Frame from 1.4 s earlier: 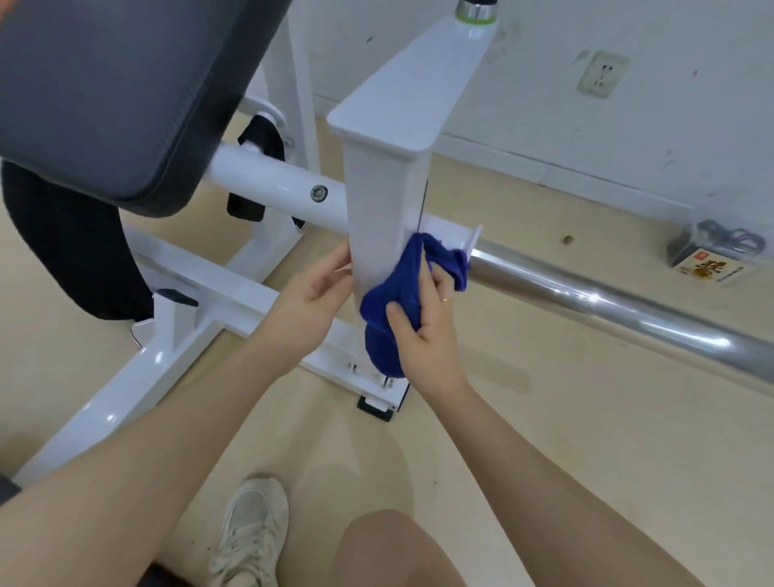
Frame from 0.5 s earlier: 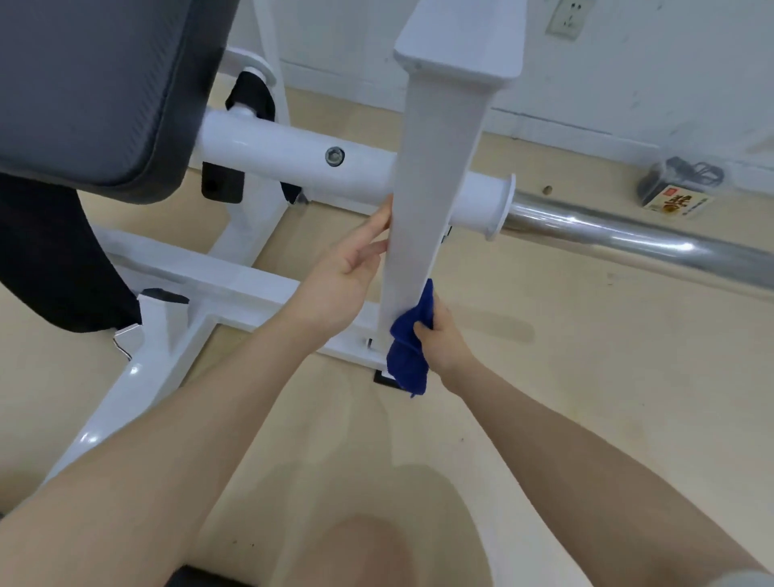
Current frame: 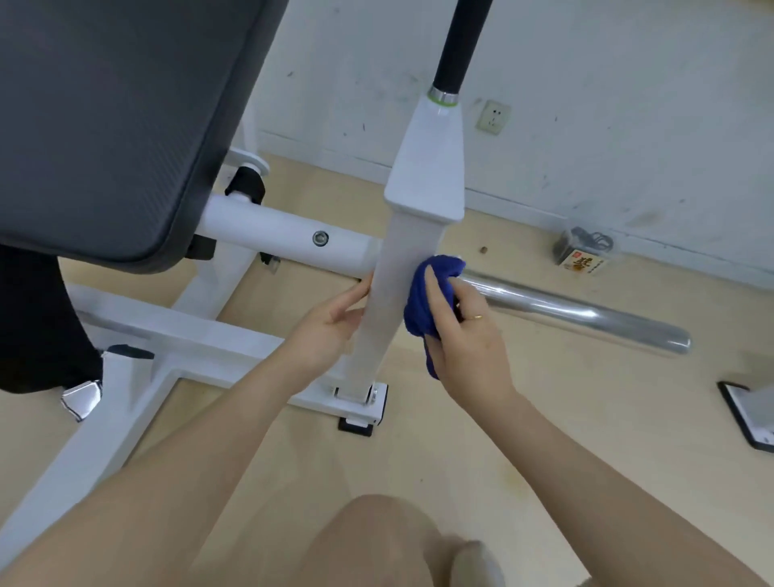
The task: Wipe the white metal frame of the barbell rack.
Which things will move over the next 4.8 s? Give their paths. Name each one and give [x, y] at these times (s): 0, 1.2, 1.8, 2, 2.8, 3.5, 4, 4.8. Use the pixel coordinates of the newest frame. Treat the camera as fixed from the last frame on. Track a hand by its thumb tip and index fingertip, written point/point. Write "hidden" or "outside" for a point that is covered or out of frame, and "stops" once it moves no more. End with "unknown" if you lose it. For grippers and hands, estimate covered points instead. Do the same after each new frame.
blue cleaning cloth: [427, 303] [402, 340] [391, 350] [380, 372] [380, 381] [376, 385] [380, 388] [367, 413]
left hand: [363, 312]/[388, 271] [335, 295]/[368, 286] [328, 334]/[363, 324] [342, 343]/[366, 331] [339, 361]/[359, 344] [326, 367]/[350, 358] [324, 377]/[352, 366] [291, 405]/[302, 374]
right hand: [431, 315]/[422, 265] [395, 363]/[374, 358] [381, 364]/[364, 357] [386, 410]/[363, 399] [388, 406]/[366, 398] [374, 405]/[367, 403] [390, 415]/[373, 408] [387, 469]/[357, 427]

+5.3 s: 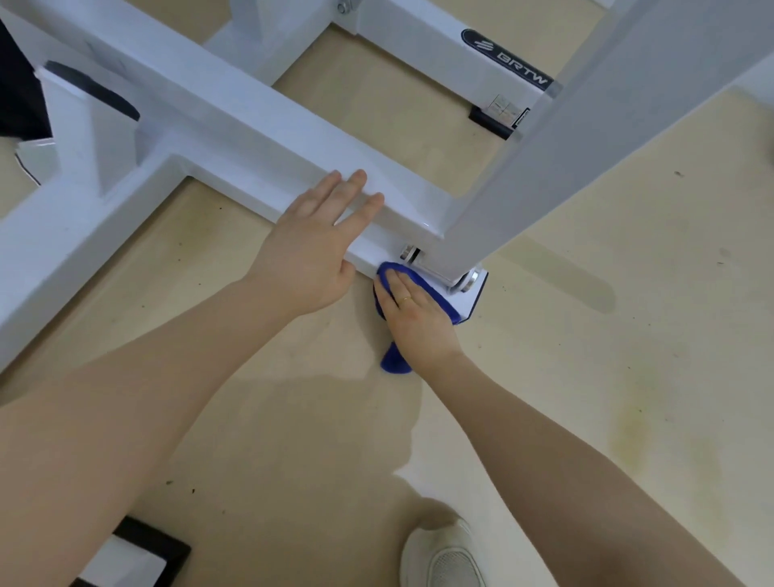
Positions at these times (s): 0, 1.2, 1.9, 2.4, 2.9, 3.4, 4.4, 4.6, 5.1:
blue cleaning cloth: [414, 297] [456, 328] [389, 324] [391, 182] [325, 144] [299, 135] [119, 56] [170, 88] [137, 70]
left hand: [339, 255]/[373, 196] [395, 272]/[441, 215] [366, 253]/[425, 202] [286, 201]/[319, 126] [248, 190]/[283, 117] [220, 153]/[215, 68] [45, 88]/outside [75, 89]/outside [114, 107]/[85, 90]
right hand: [400, 331]/[384, 266] [478, 327]/[457, 290] [403, 320]/[386, 277] [376, 184]/[416, 138] [324, 181]/[329, 113] [267, 170]/[275, 95] [127, 73]/outside [190, 154]/[146, 41] [157, 102]/outside

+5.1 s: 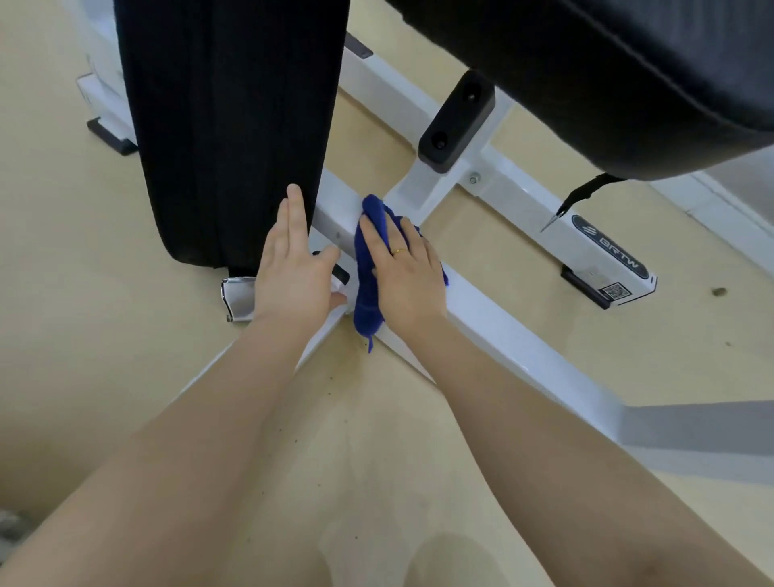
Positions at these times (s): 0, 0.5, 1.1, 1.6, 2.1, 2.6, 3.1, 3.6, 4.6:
blue cleaning cloth: [375, 260] [355, 241] [542, 393] [576, 418] [643, 394] hidden outside outside outside
left hand: [345, 283]/[323, 265] [344, 290]/[330, 263] [358, 309]/[364, 251] [459, 383]/[494, 322] [534, 369]/[572, 304] unknown
right hand: [378, 281]/[371, 209] [346, 255]/[337, 189] [521, 411]/[552, 344] [561, 481]/[585, 409] [695, 379]/[678, 340] unknown

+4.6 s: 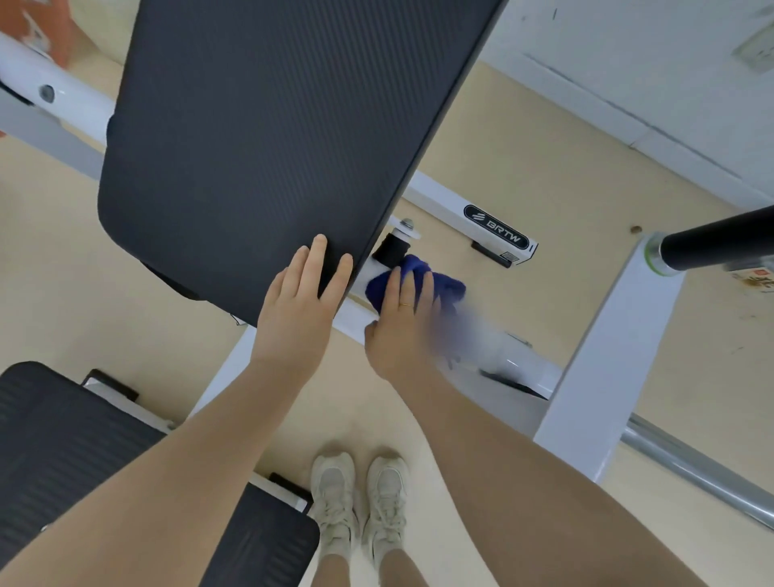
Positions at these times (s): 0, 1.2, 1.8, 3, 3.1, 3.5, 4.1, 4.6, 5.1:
blue cleaning cloth: [415, 288] [436, 301] [734, 425] [538, 381] [543, 375] [554, 385] [616, 538] [411, 440] [401, 296]
left hand: [313, 321]/[334, 260] [338, 344]/[364, 307] [507, 370]/[518, 326] [597, 376]/[614, 346] [596, 377]/[617, 348] [603, 397]/[585, 361] [535, 440]/[540, 404] [344, 393]/[362, 335] [309, 341]/[319, 286]
right hand: [384, 318]/[406, 264] [421, 310]/[422, 271] outside [547, 390]/[529, 354] [554, 386]/[541, 351] [554, 426]/[534, 410] [609, 506]/[624, 541] [427, 449]/[427, 437] [379, 323]/[370, 281]

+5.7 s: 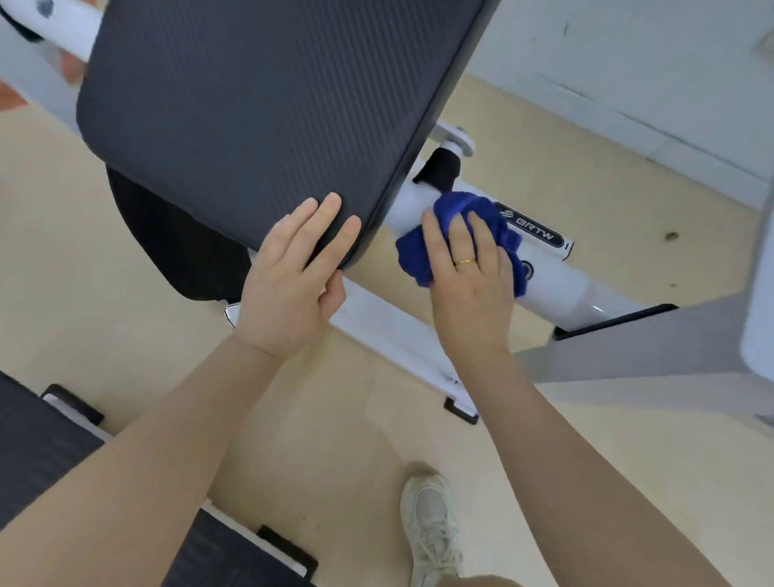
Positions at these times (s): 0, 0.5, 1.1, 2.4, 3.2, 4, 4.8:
blue cleaning cloth: [460, 238] [398, 284] [431, 295] [412, 324] [367, 308] [426, 351] [432, 350]
left hand: [327, 259]/[347, 216] [337, 264]/[347, 213] [321, 269]/[339, 223] [341, 340]/[353, 300] [324, 330]/[329, 295] [335, 328]/[346, 289] [330, 332]/[328, 288]
right hand: [455, 264]/[439, 212] [402, 287]/[409, 259] [452, 297]/[461, 278] [409, 332]/[411, 313] [355, 322]/[345, 289] [407, 351]/[397, 311] [413, 362]/[407, 318]

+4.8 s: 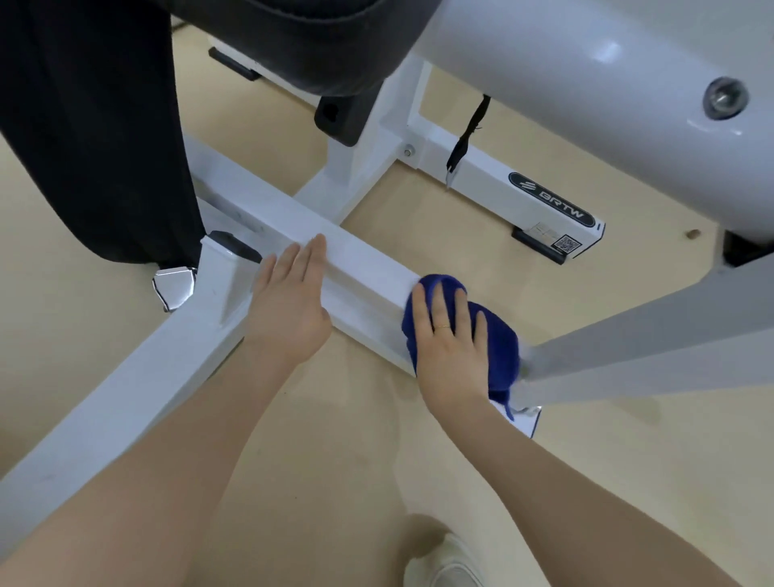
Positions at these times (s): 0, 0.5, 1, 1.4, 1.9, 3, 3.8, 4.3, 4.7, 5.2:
blue cleaning cloth: [462, 329] [335, 272] [345, 298] [357, 303] [337, 326] [370, 344] [386, 357] [397, 371] [396, 364] [357, 384]
left hand: [311, 297]/[313, 229] [273, 258]/[274, 193] [283, 263]/[283, 235] [284, 264]/[281, 208] [277, 305]/[289, 256] [304, 356]/[316, 304] [336, 350]/[351, 303] [332, 355]/[350, 304] [340, 357]/[346, 305] [333, 380]/[356, 330]
right hand: [430, 350]/[429, 278] [301, 270]/[285, 201] [322, 264]/[327, 198] [357, 286]/[369, 242] [337, 328]/[325, 285] [345, 358]/[398, 308] [402, 363]/[398, 319] [416, 377]/[419, 327] [387, 383]/[384, 329] [373, 358]/[373, 351]

